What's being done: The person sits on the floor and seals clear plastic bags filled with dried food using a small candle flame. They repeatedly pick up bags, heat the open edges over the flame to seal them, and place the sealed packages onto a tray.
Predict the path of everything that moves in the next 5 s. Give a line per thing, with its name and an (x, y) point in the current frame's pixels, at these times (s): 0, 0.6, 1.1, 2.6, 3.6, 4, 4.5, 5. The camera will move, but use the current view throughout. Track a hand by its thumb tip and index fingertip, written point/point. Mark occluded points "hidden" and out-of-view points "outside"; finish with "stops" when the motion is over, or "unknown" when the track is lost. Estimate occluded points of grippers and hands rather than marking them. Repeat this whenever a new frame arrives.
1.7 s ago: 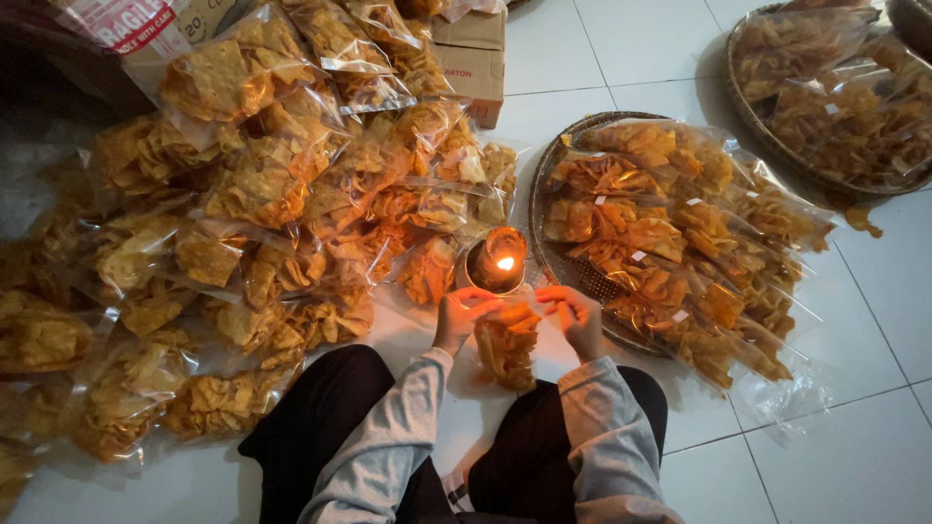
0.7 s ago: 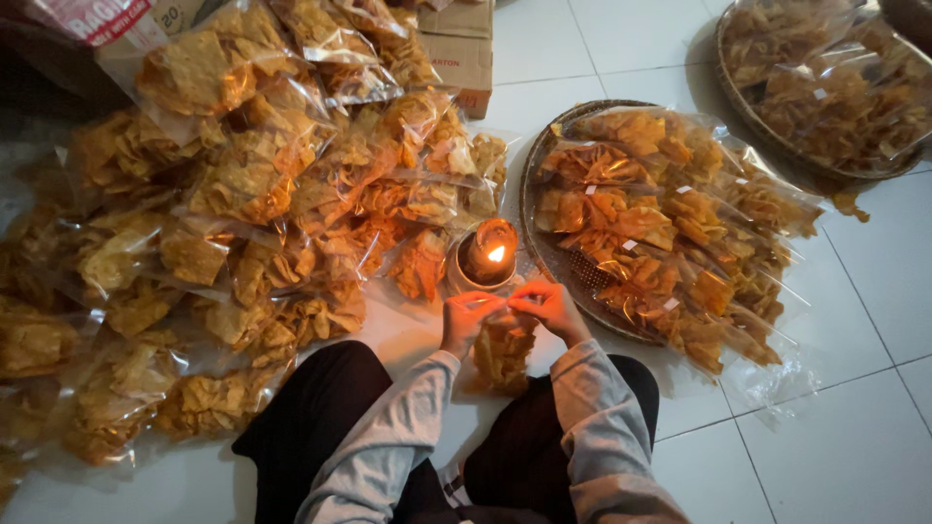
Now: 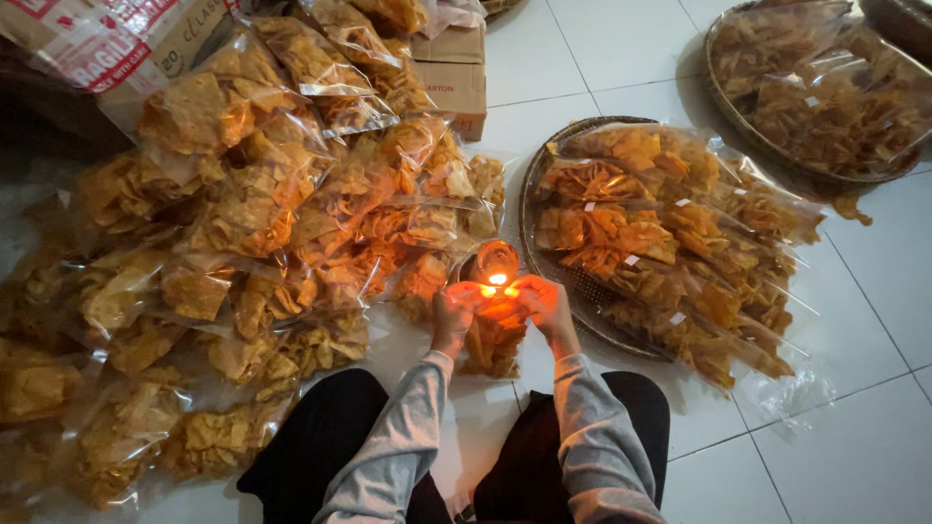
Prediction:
clear plastic bag of orange chips: (495, 335) (497, 335) (495, 336) (486, 337) (486, 340) (483, 341) (476, 341) (474, 341)
left hand: (489, 289)/(483, 281) (489, 292)/(477, 281) (486, 296)/(484, 290) (474, 301)/(472, 299) (467, 308)/(466, 308) (461, 309)/(459, 307) (452, 311)/(450, 309) (450, 310)/(449, 309)

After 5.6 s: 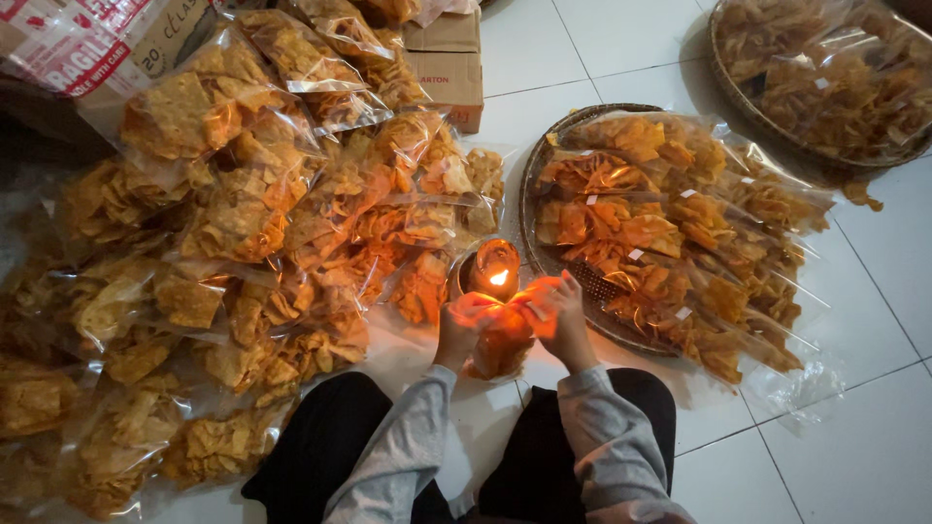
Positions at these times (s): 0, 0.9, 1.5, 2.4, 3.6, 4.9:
clear plastic bag of orange chips: (499, 336) (508, 329) (517, 328) (519, 325) (531, 325) (518, 346)
left hand: (497, 309)/(495, 304) (485, 289)/(481, 285) (488, 287)/(485, 286) (486, 290)/(482, 285) (496, 289)/(494, 284) (495, 314)/(492, 311)
right hand: (516, 305)/(518, 298) (532, 285)/(529, 285) (544, 284)/(542, 283) (548, 284)/(546, 283) (573, 291)/(572, 290) (556, 312)/(555, 306)

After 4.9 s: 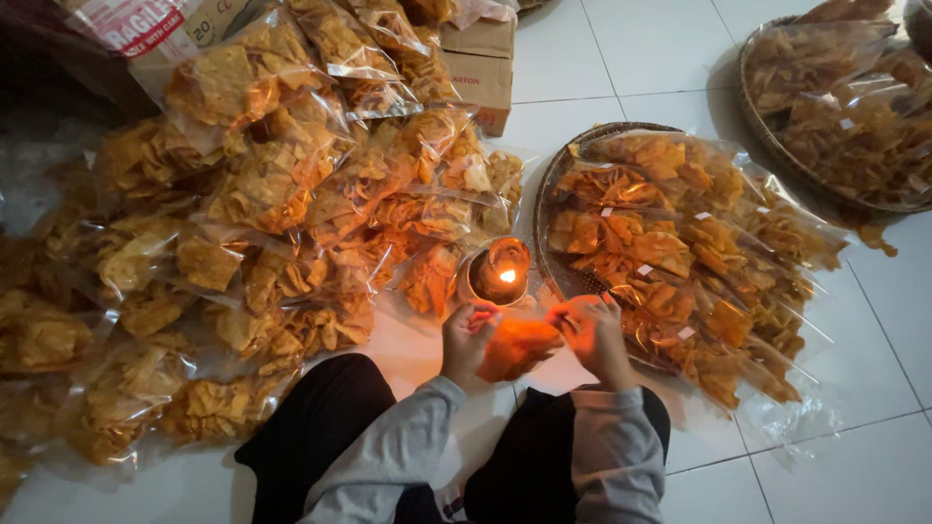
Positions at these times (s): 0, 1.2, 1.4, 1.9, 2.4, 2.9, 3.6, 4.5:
clear plastic bag of orange chips: (517, 346) (40, 129) (57, 148) (49, 151) stops
clear plastic bag of orange chips: (683, 348) (683, 348) (683, 348) (683, 348) (683, 348) (670, 341) (555, 343) (506, 350)
left hand: (497, 317)/(494, 313) outside outside (334, 218)/(326, 218) (468, 302)/(457, 295) (475, 307)/(468, 305) (538, 382)/(514, 317) (507, 394)/(499, 313)
right hand: (557, 320)/(557, 314) (599, 285)/(613, 267) (600, 284)/(611, 269) (631, 282)/(616, 292) (692, 313)/(711, 317) (676, 307)/(683, 312) (580, 308)/(589, 295) (503, 400)/(524, 320)

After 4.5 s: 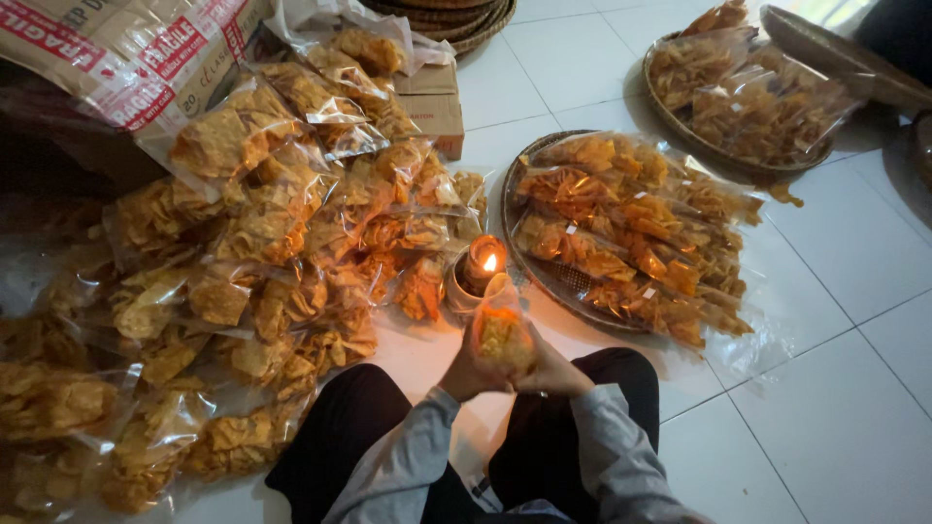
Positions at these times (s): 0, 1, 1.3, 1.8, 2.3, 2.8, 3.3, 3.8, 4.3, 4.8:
clear plastic bag of orange chips: (502, 335) (490, 330) (499, 352) (487, 336) (481, 319) (485, 354) (485, 372) (491, 387) (496, 368) (508, 352)
left hand: (510, 385)/(488, 314) (494, 361)/(481, 314) (496, 386)/(486, 320) (495, 358)/(484, 316) (494, 330)/(481, 306) (491, 324)/(481, 314) (484, 335)/(469, 308) (490, 338)/(487, 334) (486, 325)/(483, 320) (505, 383)/(491, 332)
right hand: (508, 390)/(512, 314) (495, 358)/(494, 318) (495, 385)/(487, 337) (500, 358)/(496, 328) (500, 324)/(498, 312) (512, 296)/(487, 312) (507, 310)/(497, 318) (502, 329)/(496, 330) (511, 311)/(504, 315) (550, 296)/(542, 293)

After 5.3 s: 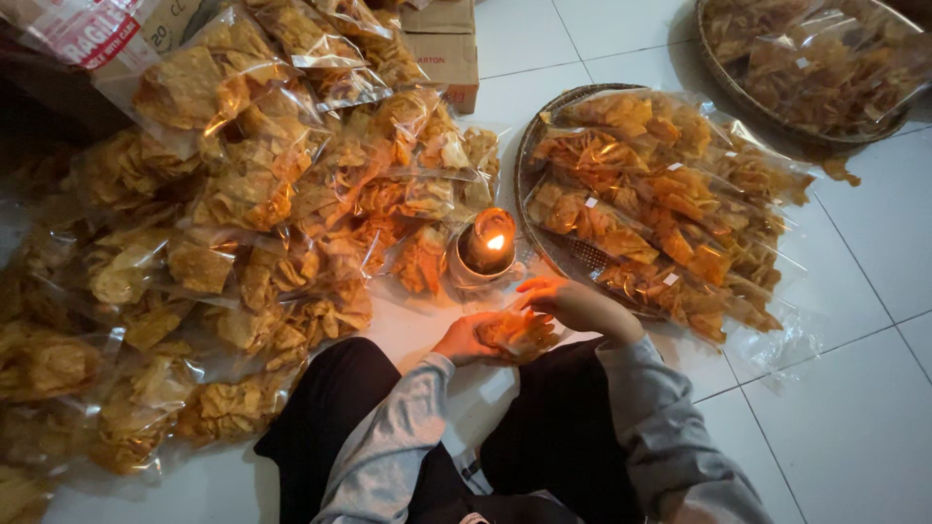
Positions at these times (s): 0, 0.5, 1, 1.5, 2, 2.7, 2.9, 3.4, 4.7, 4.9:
clear plastic bag of orange chips: (518, 335) (513, 326) (511, 327) (507, 326) (495, 336) (509, 363) (502, 358) (480, 335) (489, 332) (486, 326)
left hand: (505, 357)/(509, 317) (510, 349)/(511, 304) (513, 349)/(515, 306) (513, 344)/(517, 300) (509, 332)/(504, 300) (517, 325)/(514, 317) (503, 312)/(501, 309) (473, 298)/(471, 296) (452, 283)/(468, 292) (455, 286)/(458, 289)
right hand: (534, 312)/(523, 309) (526, 307)/(535, 295) (526, 322)/(521, 314) (530, 312)/(526, 307) (532, 332)/(523, 312) (542, 322)/(532, 323) (533, 308)/(532, 296) (511, 288)/(489, 296) (537, 284)/(518, 286) (530, 284)/(522, 282)

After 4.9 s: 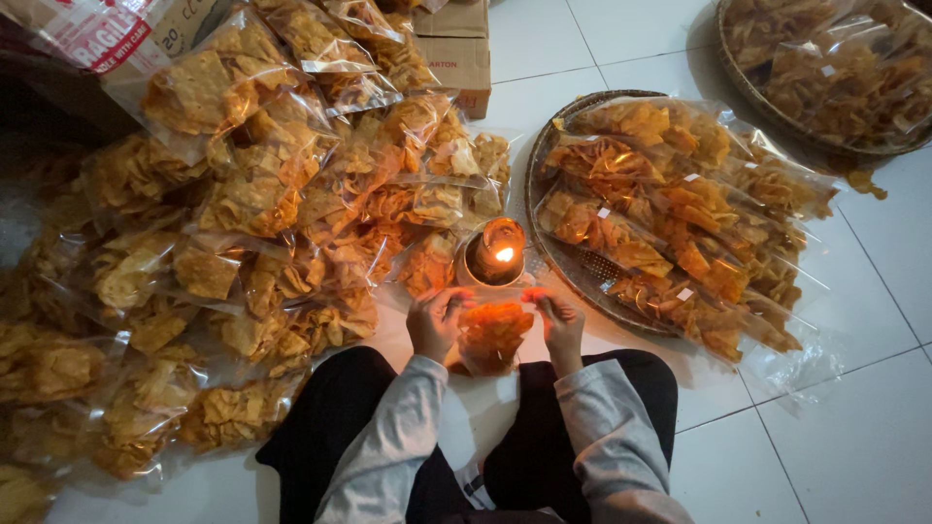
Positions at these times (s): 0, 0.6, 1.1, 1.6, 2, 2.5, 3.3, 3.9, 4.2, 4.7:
clear plastic bag of orange chips: (492, 335) (497, 328) (498, 324) (500, 330) (504, 328) (500, 312) (498, 315) (499, 313) (498, 313) (492, 317)
left hand: (462, 293)/(465, 296) (461, 301)/(470, 295) (493, 296)/(486, 286) (495, 299)/(488, 292) (500, 299)/(497, 294) (498, 276)/(492, 274) (493, 276)/(489, 273) (489, 276)/(487, 273) (487, 278)/(484, 273) (482, 281)/(480, 278)
right hand: (538, 293)/(530, 290) (542, 296)/(539, 289) (536, 298)/(533, 292) (535, 299)/(532, 297) (531, 301)/(529, 289) (520, 278)/(521, 273) stops

